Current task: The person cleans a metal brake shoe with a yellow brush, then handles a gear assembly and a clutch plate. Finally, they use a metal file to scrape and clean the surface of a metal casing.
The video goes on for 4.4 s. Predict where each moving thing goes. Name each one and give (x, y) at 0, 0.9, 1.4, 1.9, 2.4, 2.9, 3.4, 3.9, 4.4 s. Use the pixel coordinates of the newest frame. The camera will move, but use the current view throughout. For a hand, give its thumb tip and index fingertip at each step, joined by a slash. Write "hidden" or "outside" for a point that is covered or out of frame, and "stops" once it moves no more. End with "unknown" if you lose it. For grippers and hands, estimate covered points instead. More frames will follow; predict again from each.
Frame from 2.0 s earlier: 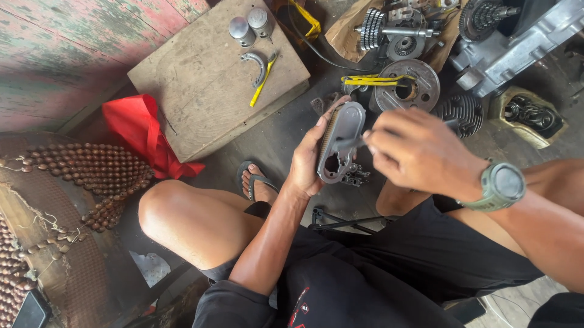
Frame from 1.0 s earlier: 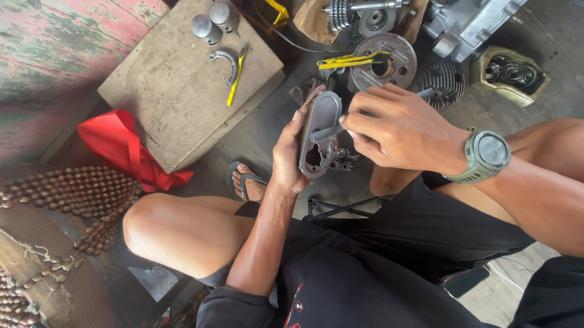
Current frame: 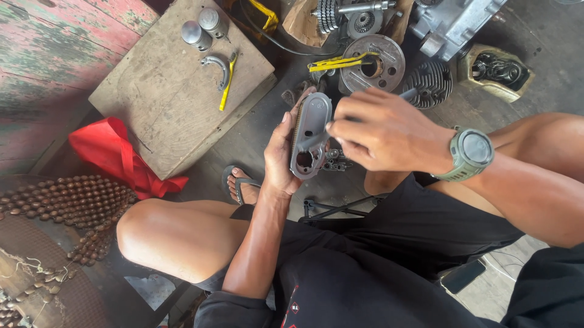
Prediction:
flat metal file: (322, 138) (324, 128) (318, 146) (321, 122) (316, 135) (310, 152) (317, 130) (315, 133) (311, 151)
left hand: (288, 111)/(312, 89) (289, 112)/(313, 91) (288, 112)/(312, 90) (288, 112)/(310, 89) (283, 111)/(302, 85) (282, 116)/(298, 90) (288, 116)/(303, 89) (286, 116)/(300, 92) (284, 118)/(300, 95)
right hand: (337, 132)/(340, 135) (338, 126)/(340, 130) (334, 138)/(336, 141) (335, 122)/(337, 124) (332, 134)/(340, 141) (328, 143)/(336, 149) (332, 130)/(338, 136) (332, 132)/(338, 139) (329, 143)/(335, 149)

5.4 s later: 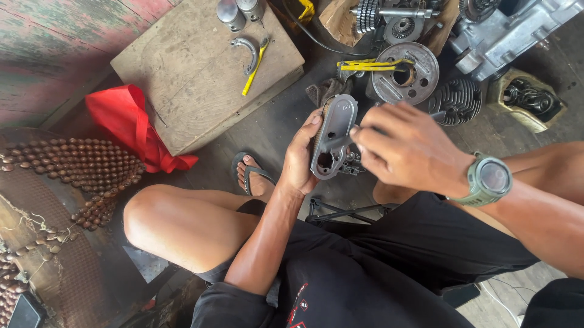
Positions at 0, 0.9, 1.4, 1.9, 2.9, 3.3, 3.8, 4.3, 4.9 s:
flat metal file: (347, 141) (343, 147) (354, 126) (351, 132) (347, 138) (347, 138) (352, 131) (344, 147) (352, 130)
right hand: (359, 145)/(360, 143) (357, 145)/(359, 144) (368, 126)/(371, 133) (362, 133)/(371, 138) (360, 139)/(362, 140) (358, 139)/(364, 141) (363, 134)/(368, 137) (359, 144)/(359, 144) (365, 127)/(371, 132)

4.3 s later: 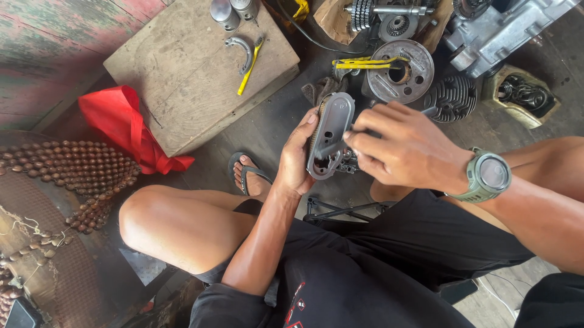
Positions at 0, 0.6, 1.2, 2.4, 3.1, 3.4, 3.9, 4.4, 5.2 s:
flat metal file: (339, 146) (348, 128) (340, 148) (340, 146) (341, 144) (347, 131) (339, 149) (341, 141) (340, 144)
right hand: (354, 142)/(355, 142) (360, 125)/(366, 130) (354, 142)/(354, 141) (355, 142)/(356, 140) (355, 141)/(356, 141) (357, 131)/(364, 135) (353, 145)/(353, 143) stops

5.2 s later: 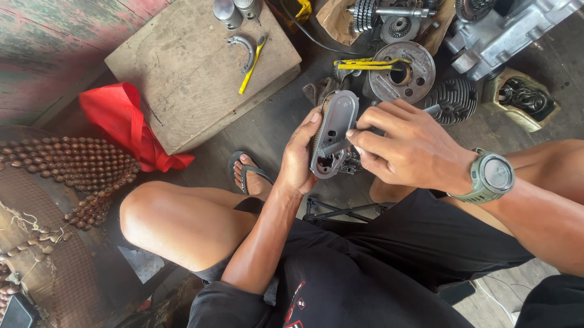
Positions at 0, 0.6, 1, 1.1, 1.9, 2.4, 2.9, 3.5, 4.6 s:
flat metal file: (343, 144) (348, 129) (349, 127) (346, 136) (344, 141) (339, 147) (350, 126) (345, 138) (350, 122)
left hand: (317, 115)/(336, 103) (321, 116)/(340, 102) (322, 116)/(341, 103) (318, 115)/(337, 102) (318, 114)/(339, 101) (317, 113)/(336, 105) (306, 108)/(342, 102) (308, 130)/(347, 104) (307, 107)/(341, 96)
right hand: (355, 142)/(357, 142) (359, 130)/(363, 132) (360, 128)/(365, 131) (356, 137)/(361, 140) (355, 142)/(362, 144) (351, 143)/(355, 145) (361, 126)/(370, 133) (356, 133)/(363, 138) (362, 123)/(366, 126)

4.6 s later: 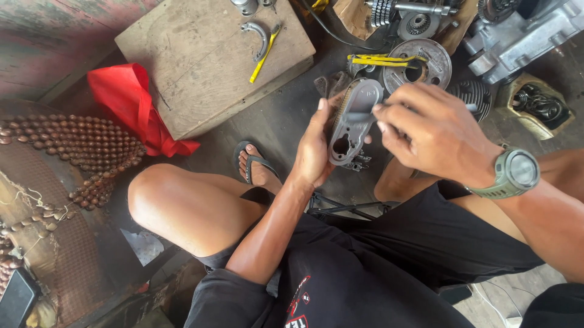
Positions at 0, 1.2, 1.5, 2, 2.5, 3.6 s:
left hand: (324, 98)/(359, 90) (339, 111)/(351, 94) (342, 112)/(357, 93) (342, 111)/(358, 93) stops
right hand: (380, 118)/(384, 121) (383, 119)/(385, 119) (378, 126)/(382, 125) (387, 115)/(392, 117) (391, 113)/(392, 111) (385, 119)/(392, 119)

